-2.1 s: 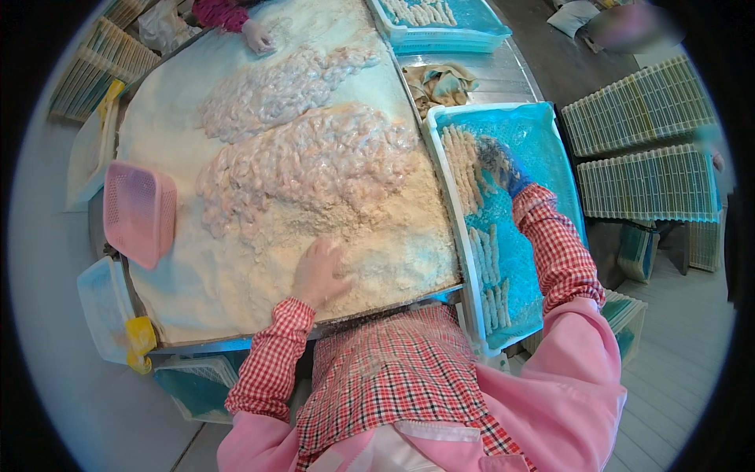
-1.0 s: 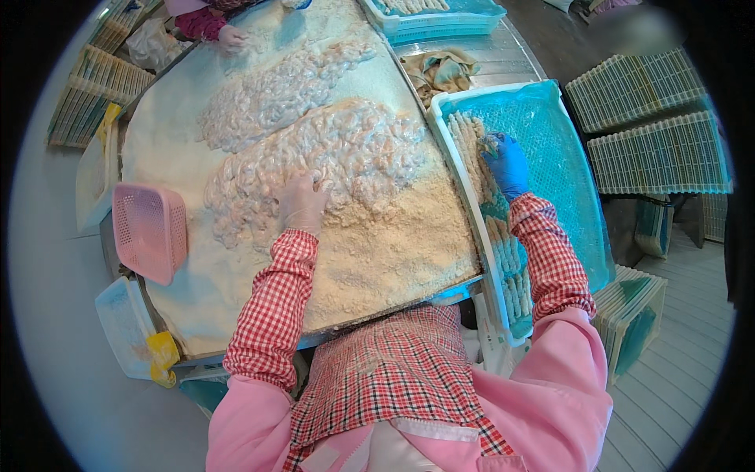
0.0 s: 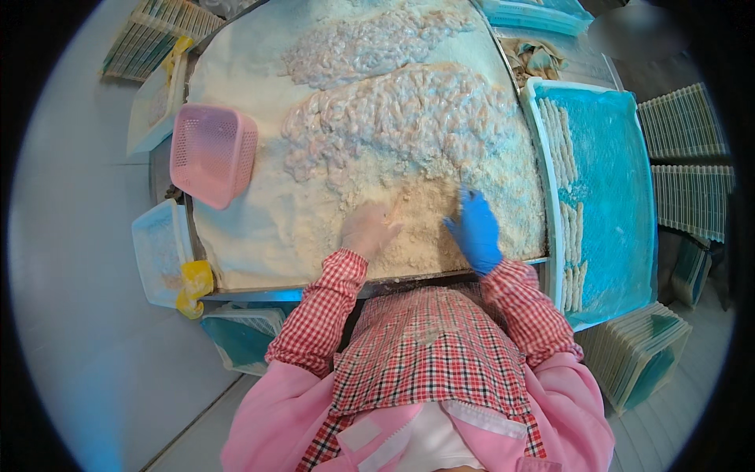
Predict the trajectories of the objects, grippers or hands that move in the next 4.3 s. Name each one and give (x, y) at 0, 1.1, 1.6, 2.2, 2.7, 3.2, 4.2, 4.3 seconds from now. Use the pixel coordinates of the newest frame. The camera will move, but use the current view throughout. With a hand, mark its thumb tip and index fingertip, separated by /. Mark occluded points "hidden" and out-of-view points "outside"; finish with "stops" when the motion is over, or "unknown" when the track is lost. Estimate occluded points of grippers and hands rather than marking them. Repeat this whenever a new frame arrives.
flour-coated meat strip: (393, 210) (402, 221) (462, 206) (578, 130) (570, 124) stops
flour-coated meat strip: hidden hidden hidden (388, 117) (383, 193) (384, 203) (450, 233) (454, 235)
left hand: (397, 222)/(385, 208) (398, 225)/(389, 201) (442, 149)/(423, 125) (397, 119)/(383, 114) (380, 197)/(382, 188) (378, 218)/(375, 199) (449, 207)/(442, 177) (447, 200)/(438, 170)
right hand: (452, 215)/(463, 185) (417, 211)/(402, 212) (473, 187)/(458, 188) (588, 120)/(573, 120) (593, 153)/(584, 149) (437, 224)/(428, 198) (464, 204)/(447, 188) (467, 204)/(446, 194)

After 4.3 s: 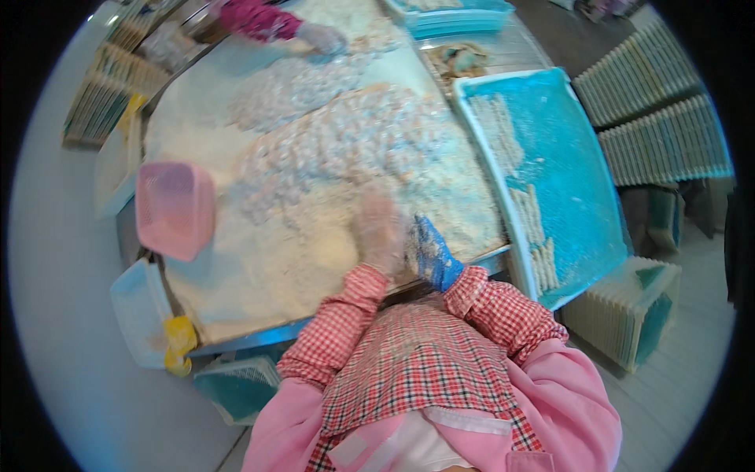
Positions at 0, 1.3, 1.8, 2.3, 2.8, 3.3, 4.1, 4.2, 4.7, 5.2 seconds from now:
flour-coated meat strip: (414, 245) (538, 197) stops
flour-coated meat strip: hidden (354, 230) (398, 239) (380, 239) (502, 168) (512, 121) stops
flour-coated meat strip: hidden hidden hidden hidden hidden hidden hidden hidden (285, 208) (327, 232)
left hand: (400, 214)/(386, 187) (351, 241)/(339, 224) (349, 243)/(342, 226) (389, 229)/(370, 201) (357, 262)/(340, 234) (398, 262)/(386, 233) (303, 255)/(284, 252) (320, 250)/(302, 248) (302, 201)/(296, 204) (326, 238)/(321, 228)
right hand: (420, 213)/(399, 208) (369, 247)/(365, 216) (389, 246)/(386, 236) (383, 225)/(371, 213) (497, 146)/(485, 147) (529, 107)/(518, 110) (399, 240)/(402, 206) (404, 237)/(409, 204) (376, 252)/(363, 226) (365, 245)/(364, 212)

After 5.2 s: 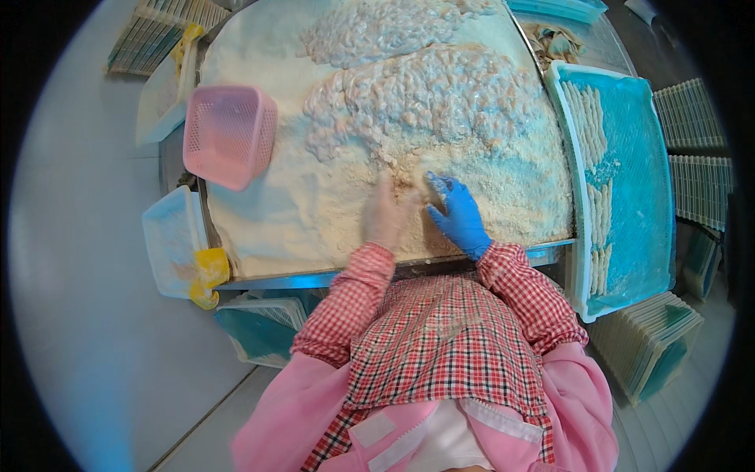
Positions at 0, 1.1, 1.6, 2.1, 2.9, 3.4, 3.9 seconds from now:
flour-coated meat strip: (399, 183) (468, 206) (476, 195) (475, 208) (618, 201) stops
flour-coated meat strip: hidden hidden hidden hidden (368, 153) (390, 184) (386, 147)
left hand: (395, 189)/(390, 177) (472, 203)/(463, 171) (450, 182)/(436, 155) (465, 192)/(454, 160) (376, 152)/(367, 146) (403, 194)/(397, 180) (394, 169)/(394, 159)
right hand: (435, 204)/(441, 170) (457, 197)/(447, 181) (492, 179)/(474, 172) (485, 179)/(465, 174) (641, 195)/(622, 191) (612, 101)/(614, 96) (470, 176)/(465, 147)

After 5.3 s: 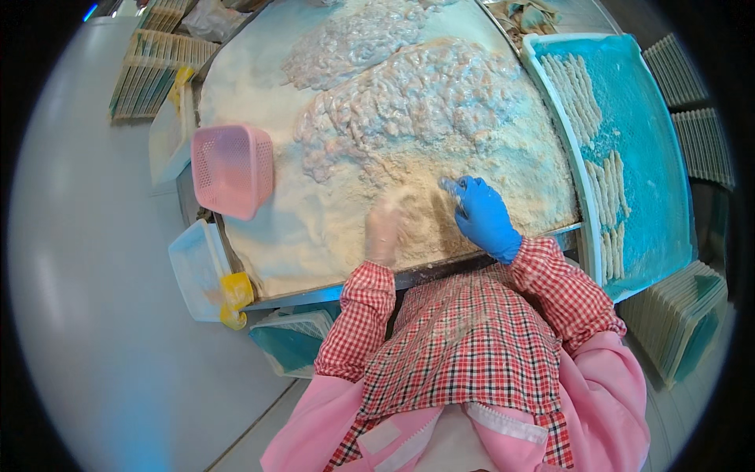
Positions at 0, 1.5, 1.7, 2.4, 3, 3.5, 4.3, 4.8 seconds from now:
flour-coated meat strip: (399, 198) (552, 150) (633, 128) (599, 89) (584, 79) stops
flour-coated meat strip: hidden hidden hidden (359, 173) (372, 194) (420, 210) (419, 193) (423, 201)
left hand: (405, 210)/(399, 191) (439, 236)/(441, 208) (400, 213)/(387, 192) (361, 181)/(359, 176) (383, 214)/(380, 204) (426, 219)/(414, 205) (391, 180)/(382, 172) (430, 212)/(416, 192)
right hand: (458, 210)/(446, 181) (541, 117)/(525, 124) (627, 104)/(613, 104) (621, 81)/(606, 89) (509, 161)/(489, 123) (459, 206)/(455, 198) (454, 217)/(443, 198) (443, 182)/(430, 189)

